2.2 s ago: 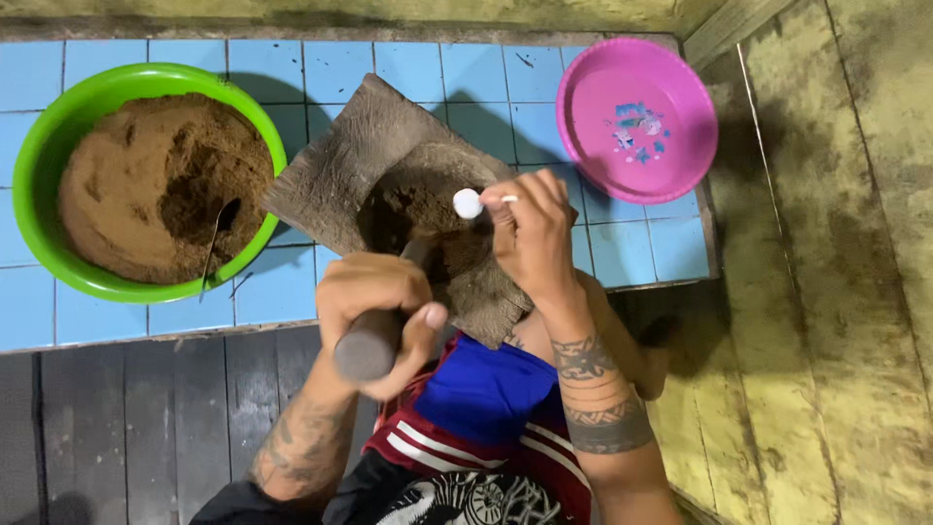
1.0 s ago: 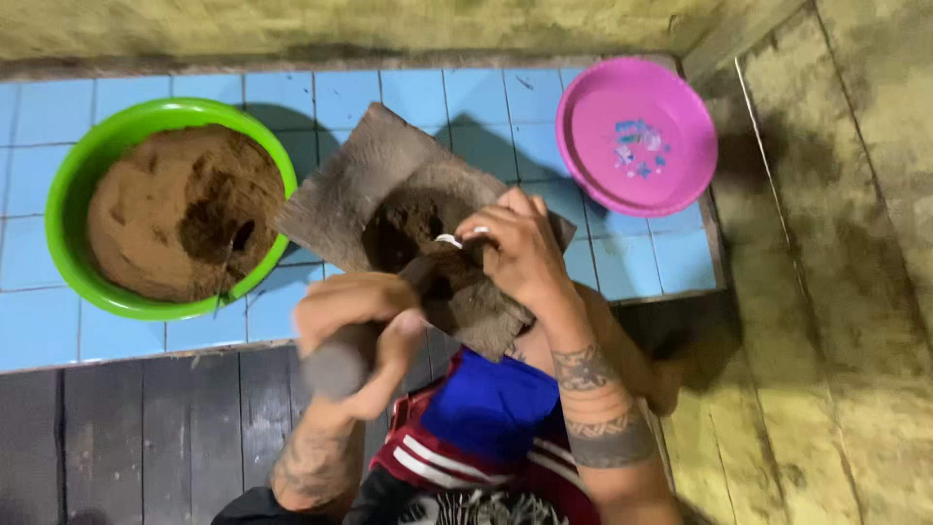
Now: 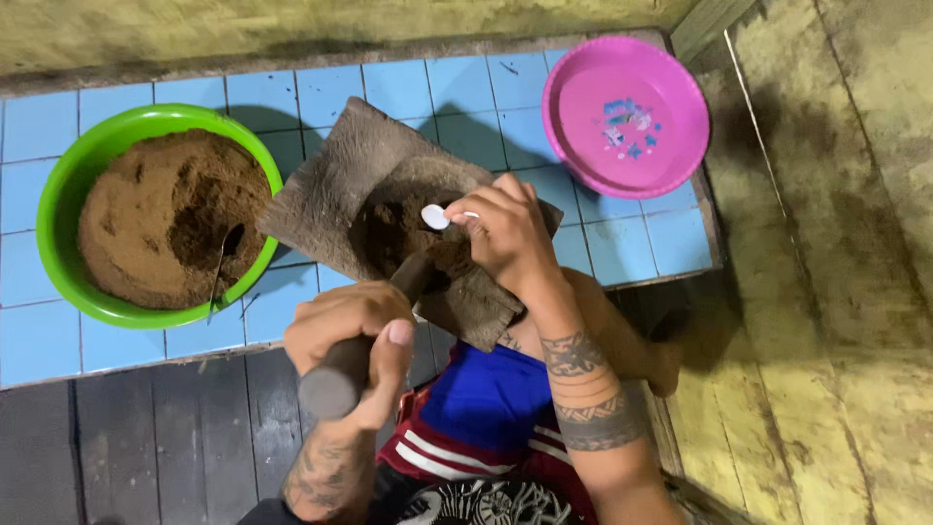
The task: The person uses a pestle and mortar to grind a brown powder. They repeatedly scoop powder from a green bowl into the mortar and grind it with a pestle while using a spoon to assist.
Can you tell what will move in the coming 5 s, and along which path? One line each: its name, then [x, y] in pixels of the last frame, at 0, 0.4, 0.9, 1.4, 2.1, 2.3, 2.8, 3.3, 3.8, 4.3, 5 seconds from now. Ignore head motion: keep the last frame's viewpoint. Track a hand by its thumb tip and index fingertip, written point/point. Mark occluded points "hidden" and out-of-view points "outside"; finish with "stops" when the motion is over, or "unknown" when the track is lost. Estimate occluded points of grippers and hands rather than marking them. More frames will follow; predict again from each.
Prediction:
dark wooden pestle: [370, 328] [342, 326] [356, 334] [331, 322] [388, 279] [353, 320] [377, 304] [366, 287] [377, 265] [384, 276] [361, 312]
small white plastic spoon: [450, 216] [445, 221] [443, 228] [447, 219] [456, 212] [457, 217] [476, 217] [465, 222] [461, 239] [468, 224] [472, 211]
left hand: [410, 311]/[399, 361] [386, 304]/[372, 357] [395, 317]/[376, 366] [373, 307]/[360, 350] [417, 254]/[399, 295] [395, 302]/[376, 350] [418, 282]/[397, 331] [396, 255]/[392, 300] [407, 238]/[399, 271] [418, 253]/[403, 291] [405, 295]/[392, 339]
right hand: [455, 211]/[451, 220] [461, 234]/[444, 234] [455, 218]/[447, 227] [469, 223]/[447, 223] [471, 213]/[454, 214] [479, 220]/[454, 220] [478, 198]/[478, 213] [463, 212]/[462, 223] [445, 222]/[458, 229] [459, 202]/[471, 215] [472, 194]/[478, 203]

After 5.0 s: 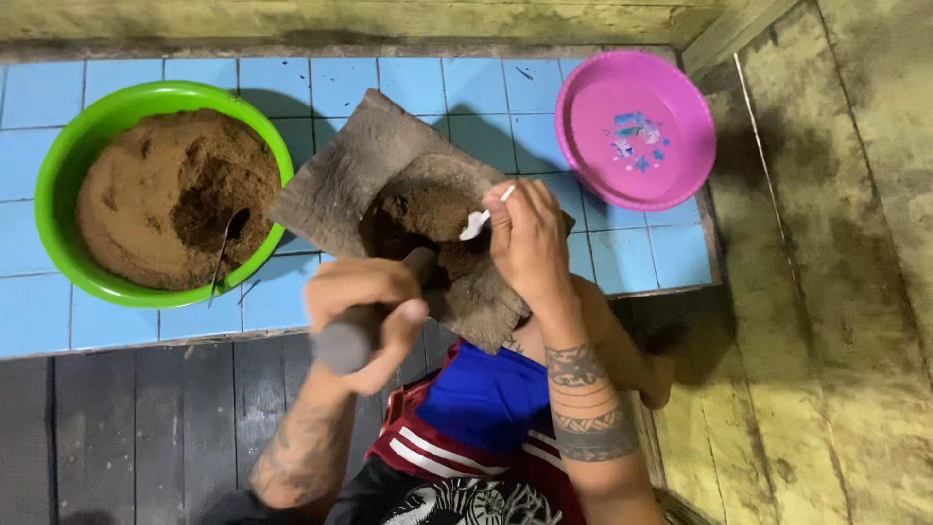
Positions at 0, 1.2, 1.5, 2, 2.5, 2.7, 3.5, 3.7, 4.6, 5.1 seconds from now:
dark wooden pestle: [379, 306] [387, 272] [401, 293] [400, 276] [395, 292] [381, 297] [372, 287] [384, 317] [374, 329] [381, 319]
small white plastic spoon: [487, 213] [475, 199] [466, 212] [460, 216] [483, 206] [463, 224] [449, 212] [454, 211] [450, 228] [456, 226]
left hand: [425, 292]/[408, 336] [421, 248]/[407, 287] [438, 280]/[419, 312] [439, 266]/[417, 292] [436, 273]/[417, 306] [416, 283]/[401, 322] [387, 259]/[389, 300] [427, 305]/[403, 352] [431, 335]/[397, 376] [434, 310]/[412, 353]
right hand: [489, 197]/[492, 206] [490, 204]/[473, 203] [491, 216]/[468, 217] [488, 219]/[460, 219] [510, 205]/[482, 210] [488, 236]/[459, 231] [491, 223]/[448, 211] [471, 225]/[453, 215] [466, 228]/[455, 233] [475, 235]/[458, 235]

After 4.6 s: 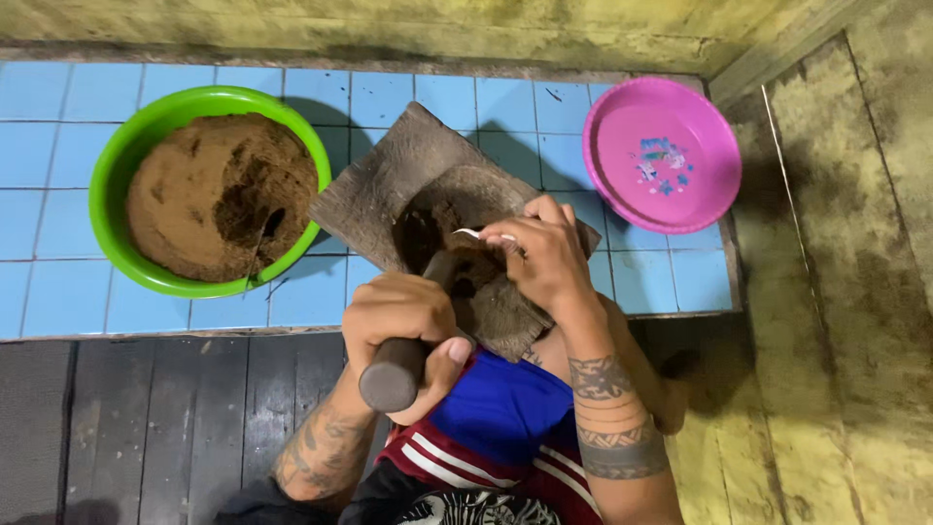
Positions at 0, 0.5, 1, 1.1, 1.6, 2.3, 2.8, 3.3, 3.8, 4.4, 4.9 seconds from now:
dark wooden pestle: [415, 322] [422, 314] [414, 313] [423, 298] [424, 282] [420, 312] [410, 324] [420, 311] [427, 299] [454, 289] [448, 265]
small white plastic spoon: [481, 235] [488, 233] [491, 229] [512, 214] [502, 213] [481, 240] [490, 235] [490, 234] [499, 215] [490, 222] [504, 219]
left hand: [471, 331]/[434, 370] [474, 307]/[448, 349] [457, 314]/[435, 351] [466, 276]/[448, 308] [460, 265]/[439, 299] [468, 313]/[440, 359] [449, 322]/[422, 372] [463, 308]/[430, 354] [469, 297]/[438, 337] [493, 285]/[466, 314] [478, 250]/[457, 283]
right hand: [498, 235]/[486, 241] [505, 243]/[489, 242] [508, 226]/[495, 233] [530, 212]/[517, 222] [509, 216]/[500, 217] [506, 249]/[488, 245] [510, 237]/[495, 239] [511, 234]/[497, 236] [526, 221]/[499, 215] [514, 245]/[487, 231] [518, 226]/[501, 221]

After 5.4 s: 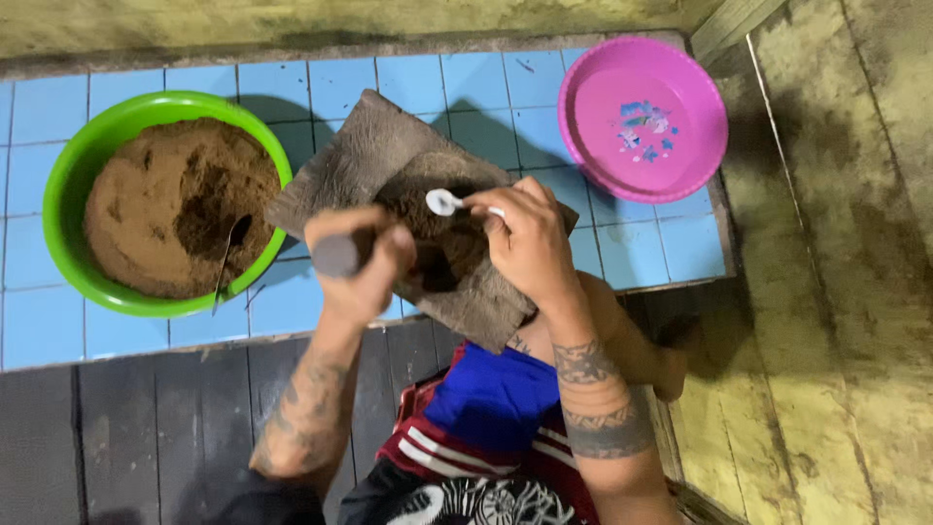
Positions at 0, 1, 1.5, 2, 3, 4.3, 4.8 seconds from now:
dark wooden pestle: [372, 258] [395, 260] [380, 286] [362, 277] [390, 312] [368, 304] [365, 316]
small white plastic spoon: [462, 204] [478, 201] [446, 212] [481, 204] [466, 212] [448, 231] [457, 217]
left hand: [399, 231]/[389, 260] [421, 236]/[407, 273] [417, 272]/[399, 312] [385, 252]/[375, 297] [432, 304]/[410, 350] [406, 292]/[390, 340] [412, 304]/[388, 352]
right hand: [488, 205]/[466, 206] [494, 199]/[481, 205] [481, 237]/[448, 221] [506, 195]/[485, 203] [478, 216]/[463, 214] [478, 238]/[454, 234] [488, 217]/[460, 219]

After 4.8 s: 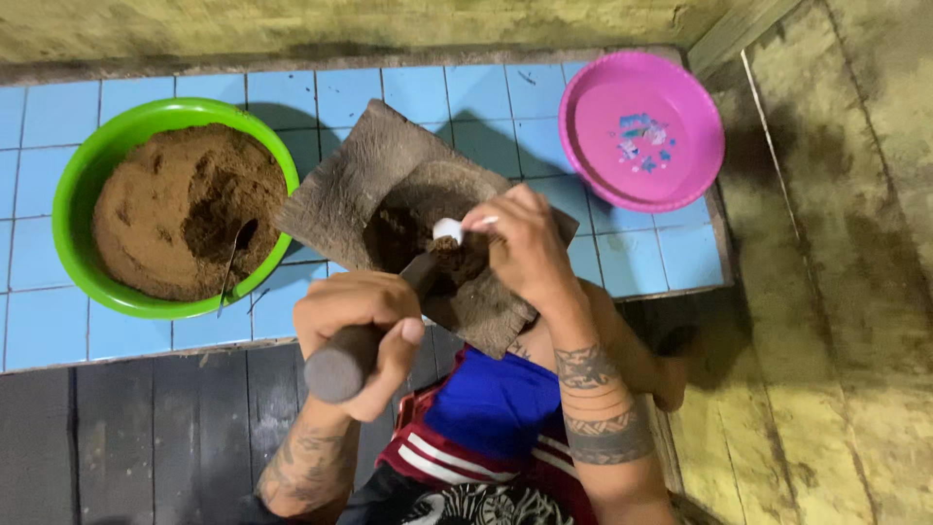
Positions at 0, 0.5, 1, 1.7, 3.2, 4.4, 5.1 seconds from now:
dark wooden pestle: [379, 318] [379, 320] [379, 320] [375, 298] [405, 328] [406, 294] [391, 314]
small white plastic spoon: [464, 227] [459, 236] [465, 235] [465, 221] [460, 235] [480, 214] [459, 237]
left hand: [424, 307]/[400, 353] [421, 306]/[401, 358] [428, 319]/[401, 361] [395, 271]/[389, 313] [454, 326]/[432, 370] [444, 277]/[425, 311] [435, 313]/[409, 355]
right hand: [494, 228]/[467, 229] [487, 248]/[467, 242] [493, 238]/[466, 235] [487, 231]/[467, 227] [487, 246]/[462, 249] [506, 223]/[480, 220] [490, 250]/[463, 250]

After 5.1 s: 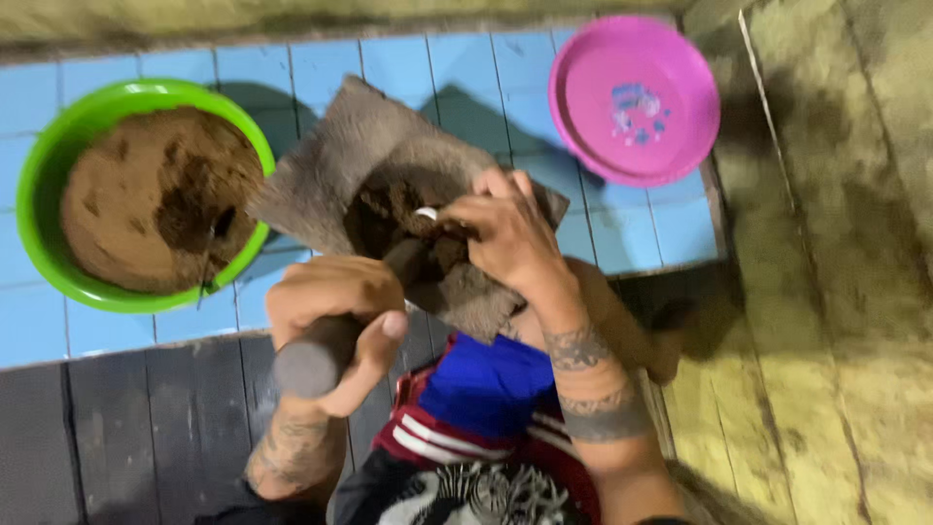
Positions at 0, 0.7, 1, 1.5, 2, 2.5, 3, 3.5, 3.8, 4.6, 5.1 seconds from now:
dark wooden pestle: [360, 308] [378, 286] [346, 313] [366, 291] [383, 286] [378, 292] [373, 281] [375, 277] [373, 303] [382, 290] [366, 293]
small white plastic spoon: [440, 216] [453, 197] [439, 214] [445, 201] [452, 194] [446, 197] [465, 191] [455, 191] [446, 214] [480, 210] [446, 205]
left hand: [407, 306]/[383, 349] [416, 266]/[395, 303] [394, 298]/[370, 346] [407, 280]/[390, 324] [425, 262]/[404, 301] [417, 273]/[394, 310] [400, 258]/[385, 302] [403, 245]/[387, 286] [413, 292]/[395, 336] [421, 267]/[396, 301] [404, 269]/[383, 307]
right hand: [473, 229]/[445, 230] [475, 200]/[454, 202] [473, 226]/[444, 214] [483, 210]/[440, 206] [485, 207]/[450, 199] [468, 200]/[445, 198] [484, 193]/[463, 197] [487, 202]/[454, 196] [482, 220]/[448, 216] [498, 202]/[484, 216] [446, 202]/[447, 204]

